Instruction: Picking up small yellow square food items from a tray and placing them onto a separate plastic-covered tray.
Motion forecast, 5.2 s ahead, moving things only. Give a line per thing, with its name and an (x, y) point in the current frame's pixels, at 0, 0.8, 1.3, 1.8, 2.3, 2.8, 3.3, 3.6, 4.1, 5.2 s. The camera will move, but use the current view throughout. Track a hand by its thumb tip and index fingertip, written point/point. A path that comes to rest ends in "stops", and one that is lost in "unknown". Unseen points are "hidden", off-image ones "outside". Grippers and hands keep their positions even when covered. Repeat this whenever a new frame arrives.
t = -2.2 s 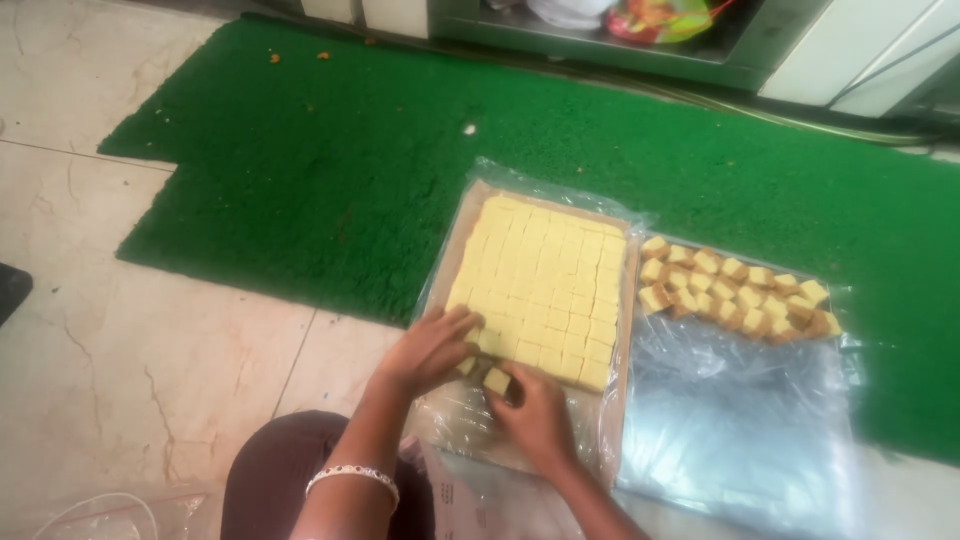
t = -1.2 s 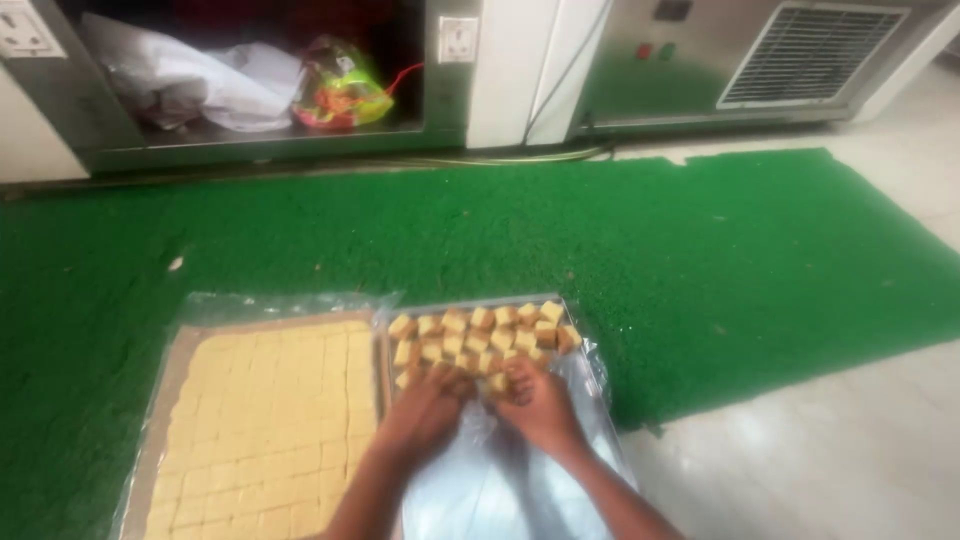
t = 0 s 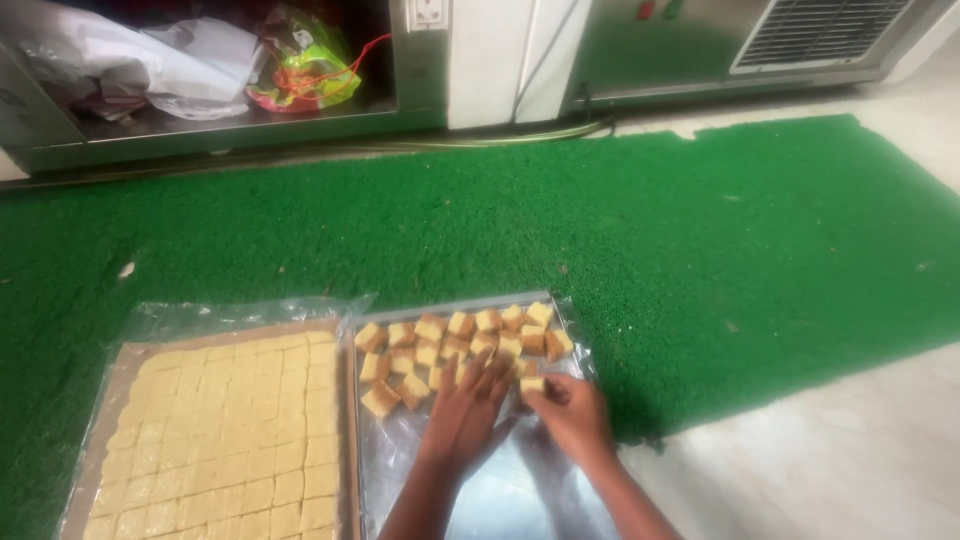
small yellow cake cube: (533, 387) (550, 372) stops
left hand: (514, 419)/(508, 367) (526, 414)/(522, 360) (524, 420)/(526, 367) (520, 422)/(512, 370) (524, 422)/(514, 368) (521, 420)/(513, 372) (521, 421)/(512, 375) (531, 419)/(522, 363) (539, 415)/(530, 352) (453, 458)/(407, 385)
right hand: (529, 396)/(540, 376) (547, 383)/(557, 363) (542, 379)/(552, 363) (548, 382)/(557, 354) (547, 347)/(541, 321) (558, 351)/(534, 310) (571, 351)/(542, 318) (573, 345)/(557, 321) (560, 366)/(558, 332) (530, 405)/(537, 392)

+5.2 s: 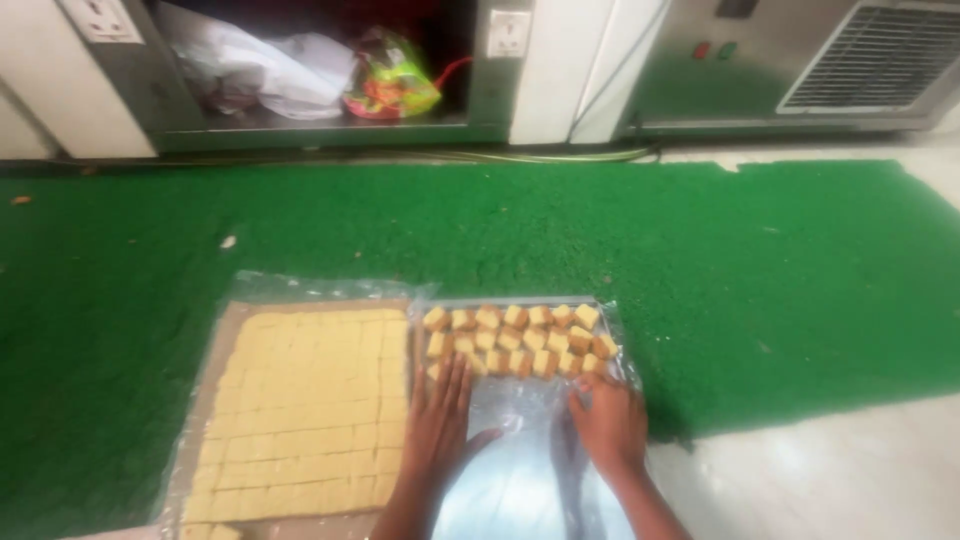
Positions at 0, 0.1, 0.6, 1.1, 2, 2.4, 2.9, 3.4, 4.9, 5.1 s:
small yellow cake cube: (225, 532) (225, 532) (225, 532) (225, 532) outside outside outside outside (435, 438) (487, 423)
left hand: (500, 433)/(465, 366) (495, 436)/(456, 367) (472, 437)/(435, 373) (403, 458)/(384, 410) outside outside outside outside (394, 465)/(385, 458) (433, 440)/(430, 434)
right hand: (572, 396)/(579, 386) (567, 404)/(572, 394) (498, 423)/(495, 408) (427, 446)/(425, 438) outside outside outside outside (420, 458)/(436, 431) (476, 436)/(484, 410)

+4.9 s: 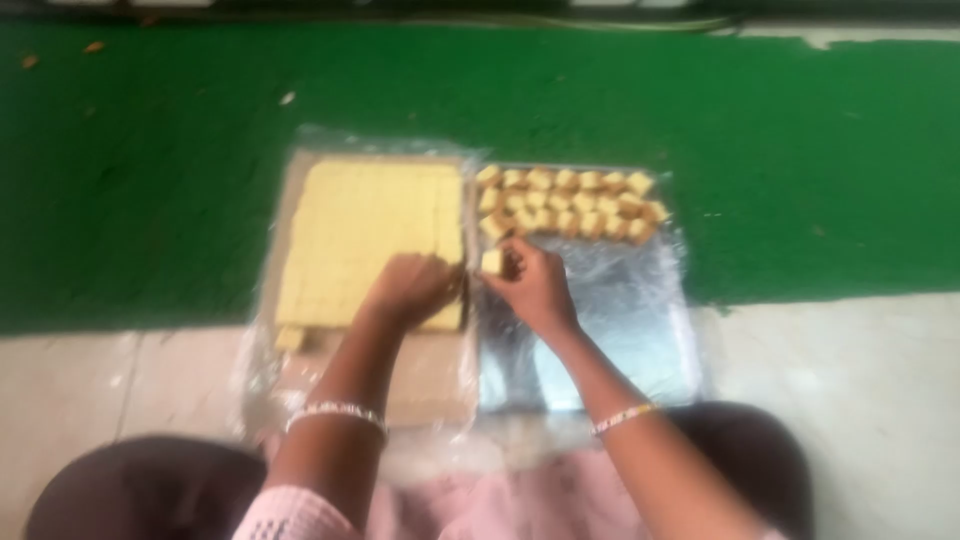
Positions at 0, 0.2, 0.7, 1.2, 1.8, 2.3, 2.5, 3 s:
small yellow cake cube: (494, 262) (541, 254) (534, 240) (506, 243) (510, 241) (512, 235) (508, 235) hidden
left hand: (456, 285)/(447, 280) (489, 270)/(486, 267) (507, 270)/(497, 258) (493, 252)/(490, 242) (493, 262)/(490, 224) (500, 275)/(487, 225) (501, 280)/(487, 231) (450, 303)/(444, 259)
right hand: (483, 273)/(496, 254) (531, 264)/(539, 242) (528, 254)/(533, 230) (505, 256)/(508, 231) (507, 256)/(512, 232) (501, 251)/(517, 231) (504, 253)/(521, 230) (474, 260)/(477, 252)

